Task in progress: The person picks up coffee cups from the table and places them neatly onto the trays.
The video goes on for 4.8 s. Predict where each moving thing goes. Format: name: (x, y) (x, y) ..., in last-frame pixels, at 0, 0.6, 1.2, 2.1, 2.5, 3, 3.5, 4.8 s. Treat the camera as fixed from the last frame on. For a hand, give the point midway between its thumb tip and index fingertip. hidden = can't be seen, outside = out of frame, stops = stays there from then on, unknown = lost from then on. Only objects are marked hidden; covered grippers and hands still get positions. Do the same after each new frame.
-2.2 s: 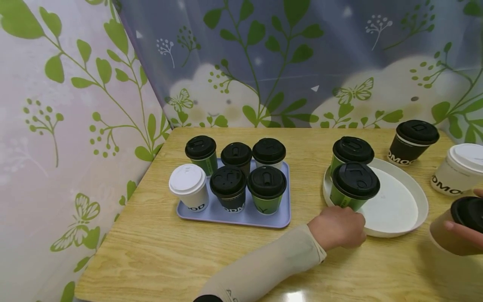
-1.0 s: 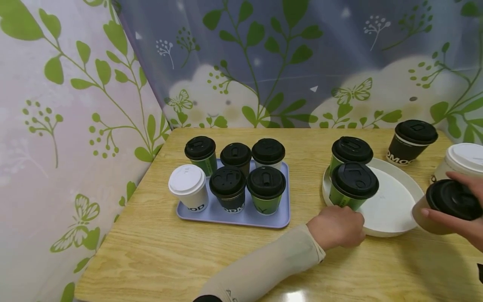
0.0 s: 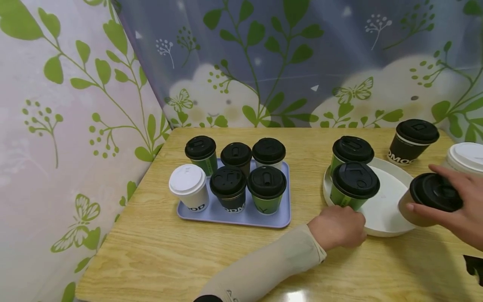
brown coffee cup with black lid: (429, 200) (431, 202) (423, 201) (412, 197) (411, 197) (405, 197) (400, 201) (394, 205)
right hand: (412, 179) (415, 181) (409, 182) (396, 181) (395, 180) (388, 183) (385, 186) (377, 192)

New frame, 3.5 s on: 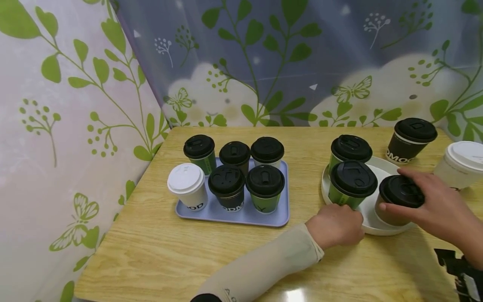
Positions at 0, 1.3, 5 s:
right hand: (383, 185) (375, 191) unknown

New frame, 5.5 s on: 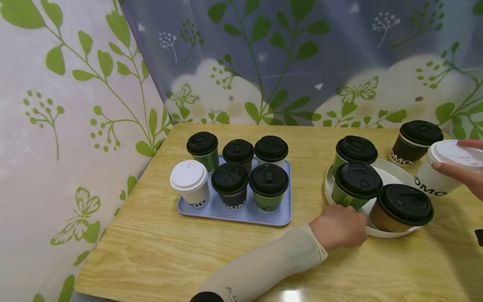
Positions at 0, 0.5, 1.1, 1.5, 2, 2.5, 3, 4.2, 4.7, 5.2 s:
large white coffee cup with white lid: (446, 169) (441, 166) (426, 166) (425, 166) (425, 168) (424, 169) (427, 168) (417, 174) stops
right hand: (439, 148) (434, 147) (420, 150) (417, 153) (415, 155) (413, 157) (414, 156) (404, 165) (401, 165) (407, 164)

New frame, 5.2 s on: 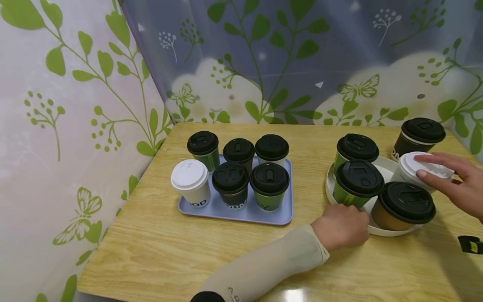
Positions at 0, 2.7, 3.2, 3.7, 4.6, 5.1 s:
black coffee cup with white lettering: (417, 138) (417, 138) hidden hidden (403, 141) (394, 151)

